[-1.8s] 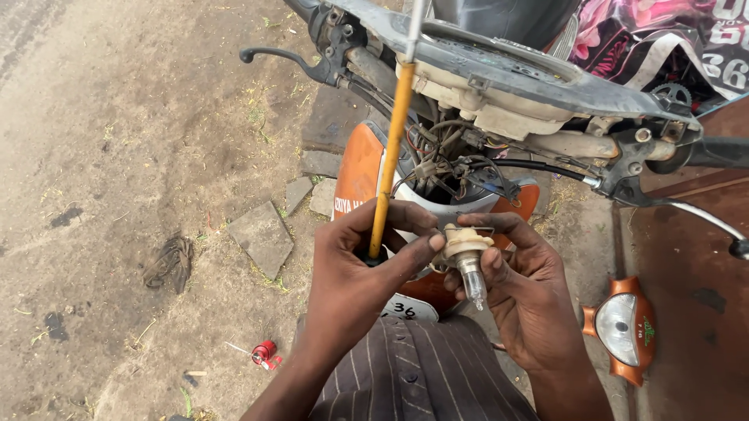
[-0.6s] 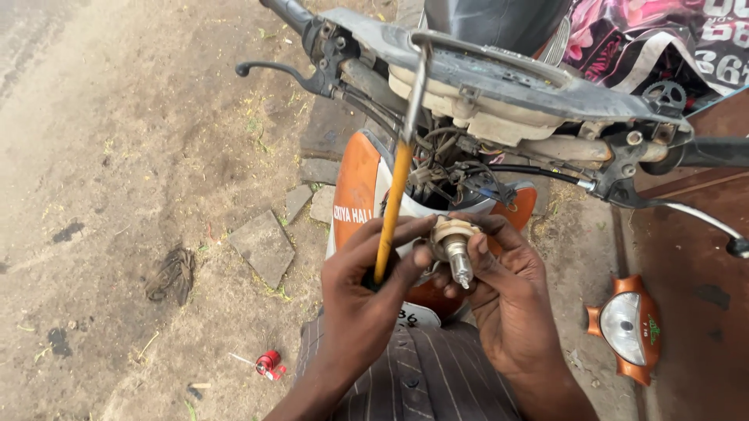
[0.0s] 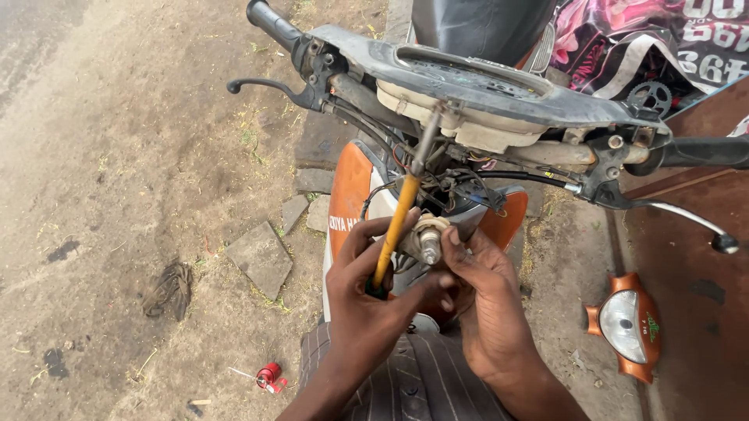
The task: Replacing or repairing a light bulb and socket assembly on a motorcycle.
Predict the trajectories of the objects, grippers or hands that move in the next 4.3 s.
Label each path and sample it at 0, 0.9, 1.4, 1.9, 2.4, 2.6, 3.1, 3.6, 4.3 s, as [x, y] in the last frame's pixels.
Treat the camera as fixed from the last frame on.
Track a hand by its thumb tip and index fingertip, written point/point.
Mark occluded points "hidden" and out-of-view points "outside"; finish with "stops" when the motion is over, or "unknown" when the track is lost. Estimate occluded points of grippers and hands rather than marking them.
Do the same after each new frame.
yellow screwdriver with green handle: [401, 210] [342, 178] [347, 176] [338, 175] [310, 194] [316, 199] [340, 216] [391, 226] [418, 232]
headlight bulb in beige socket with wire clip: [429, 240] [414, 232] [423, 238] [426, 237] [421, 242] [420, 245] [427, 252] [436, 256] [441, 261]
left hand: [442, 281]/[414, 215] [428, 266]/[406, 206] [436, 277]/[413, 212] [437, 275]/[417, 210] [429, 276]/[411, 207] [430, 277]/[412, 208] [420, 270]/[417, 212] [417, 275]/[420, 219] [412, 283]/[413, 231]
right hand: [454, 235]/[441, 238] [450, 262]/[457, 247] [453, 264]/[470, 252] [452, 261]/[472, 253] [447, 268]/[468, 256] [448, 273]/[470, 259] [450, 277]/[470, 265] [456, 273]/[477, 265] [461, 279]/[482, 267]

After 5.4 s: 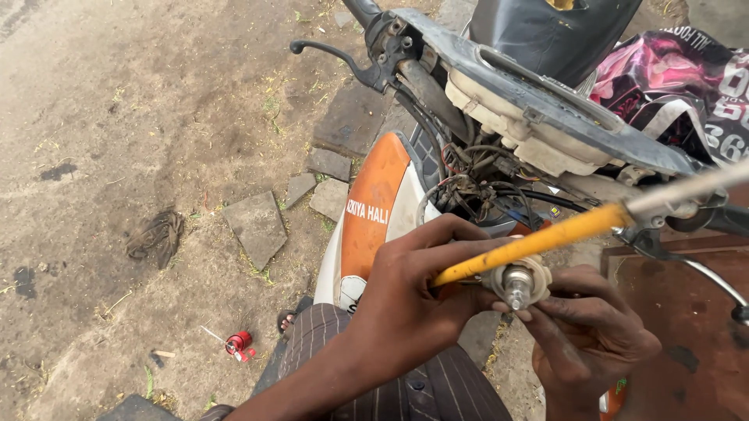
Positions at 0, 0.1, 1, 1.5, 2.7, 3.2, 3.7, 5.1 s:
yellow screwdriver with green handle: [538, 241] [533, 232] [529, 179] [549, 202] [463, 162] [463, 160] [458, 166] [437, 210]
headlight bulb in beige socket with wire clip: [517, 281] [514, 278] [510, 284] [512, 274] [482, 236] [481, 236] [481, 240] [451, 286]
left hand: [498, 303]/[513, 243] [496, 304]/[505, 249] [483, 304]/[504, 247] [483, 299]/[487, 258] [475, 269]/[468, 218] [476, 270]/[469, 217] [471, 271]/[470, 216] [442, 270]/[437, 262]
right hand: [524, 304]/[542, 300] [518, 307]/[542, 293] [512, 317]/[541, 239] [503, 315]/[523, 233] unknown

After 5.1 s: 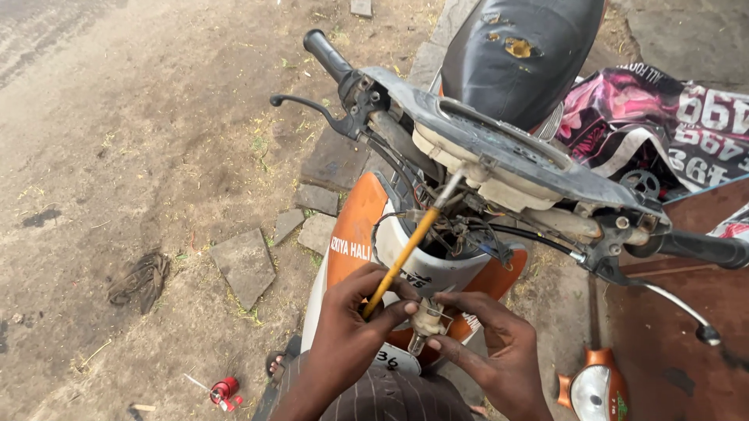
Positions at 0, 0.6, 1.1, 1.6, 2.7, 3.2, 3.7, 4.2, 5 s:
yellow screwdriver with green handle: [407, 250] [369, 287] [355, 284] [320, 280] [355, 258] [362, 264] [364, 264] [355, 261] [385, 218]
headlight bulb in beige socket with wire clip: [426, 324] [413, 328] [410, 323] [389, 320] [395, 313] [404, 322] [402, 320] [402, 311] [435, 271]
left hand: [414, 309]/[410, 301] [396, 315]/[395, 314] [392, 312]/[391, 310] [368, 316]/[363, 310] [375, 308]/[377, 298] [382, 314]/[380, 305] [378, 318]/[379, 311] [384, 311]/[381, 293] [410, 287]/[406, 275]
right hand: [433, 345]/[442, 297] [417, 354]/[431, 295] [410, 345]/[426, 291] [387, 342]/[417, 270] [391, 336]/[407, 272] [394, 341]/[412, 262] [393, 345]/[408, 257] [402, 332]/[426, 249] [458, 281]/[449, 252]

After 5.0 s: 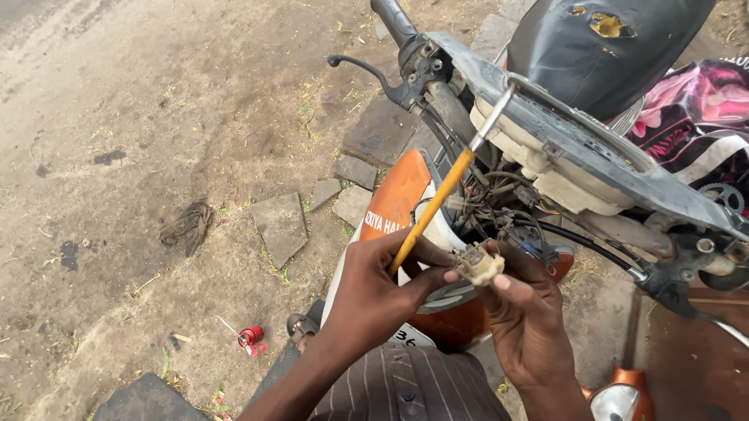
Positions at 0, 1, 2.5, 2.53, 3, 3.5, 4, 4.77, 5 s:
yellow screwdriver with green handle: [435, 202] [404, 186] [400, 183] [400, 184] [400, 189] [403, 196] [418, 216] [399, 234] [387, 229]
headlight bulb in beige socket with wire clip: [480, 265] [482, 268] [482, 270] [483, 271] [490, 271] [497, 273] [491, 280] [471, 297] [463, 292]
left hand: [453, 278]/[449, 264] [454, 258]/[448, 245] [454, 261]/[456, 244] [454, 261]/[457, 244] [459, 263]/[461, 244] [466, 273]/[467, 248] [460, 279]/[475, 252] [442, 280]/[462, 265] [434, 274]/[454, 262]
right hand: [502, 279]/[496, 248] [516, 264]/[495, 258] [518, 267]/[498, 261] [518, 268]/[498, 262] [526, 270]/[507, 264] [531, 273]/[510, 264] [526, 279]/[503, 272] [528, 287]/[501, 274] [515, 293]/[502, 284]

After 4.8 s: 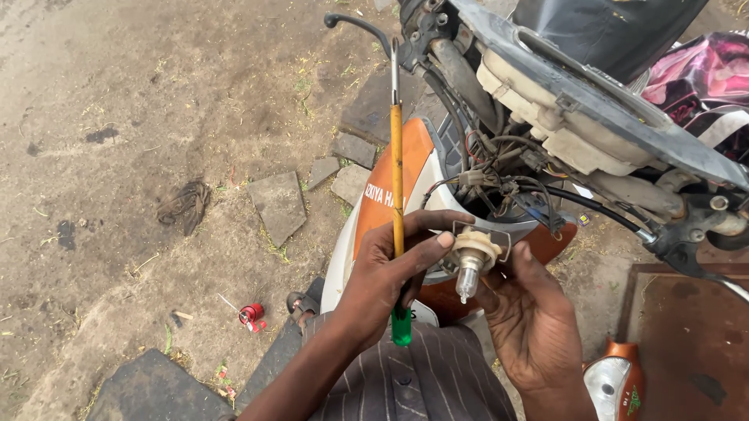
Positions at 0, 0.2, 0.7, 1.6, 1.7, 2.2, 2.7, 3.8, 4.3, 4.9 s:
yellow screwdriver with green handle: [398, 193] [385, 188] [380, 189] [406, 201] [402, 204] [402, 189] [413, 186] [417, 191] [423, 190] [421, 173]
headlight bulb in beige socket with wire clip: [472, 258] [463, 253] [452, 237] [462, 240] [461, 243] [485, 279] [500, 287] [505, 291] [511, 296] [495, 303]
left hand: [443, 238]/[463, 225] [434, 233]/[454, 222] [428, 215]/[457, 199] [439, 250]/[467, 204] [444, 234]/[465, 205] [459, 249]/[480, 226] [475, 258]/[496, 232] [476, 265]/[500, 241] [482, 271]/[504, 244] [479, 283]/[487, 246]
right hand: [529, 249]/[502, 237] [517, 255]/[503, 247] [504, 237]/[510, 219] [493, 241]/[516, 244] [494, 244]/[517, 247] [517, 278]/[535, 280] [532, 278]/[549, 285] [538, 291]/[555, 293] [546, 290]/[559, 293] [526, 305]/[539, 267]

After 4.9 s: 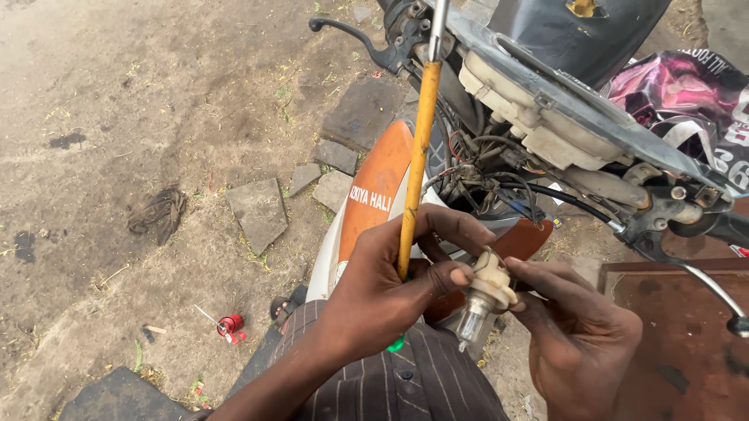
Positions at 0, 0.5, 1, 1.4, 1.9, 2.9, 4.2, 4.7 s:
yellow screwdriver with green handle: [417, 170] [424, 174] [428, 174] [397, 185] [400, 187] [409, 211] [391, 188] [394, 198]
headlight bulb in beige socket with wire clip: [486, 294] [489, 297] [500, 295] [492, 311] [483, 303] [485, 303] [465, 281] [464, 286]
left hand: [473, 272]/[478, 238] [471, 279]/[488, 254] [479, 283]/[494, 254] [468, 288]/[484, 264] [467, 276]/[481, 254] [474, 278]/[479, 258] [453, 256]/[451, 244] [449, 255]/[450, 253]
right hand: [513, 297]/[524, 261] [511, 310]/[524, 265] [518, 304]/[539, 267] [533, 313]/[524, 275] [542, 323]/[513, 275] [526, 322]/[512, 280] [472, 301]/[481, 228] [477, 298]/[480, 250]

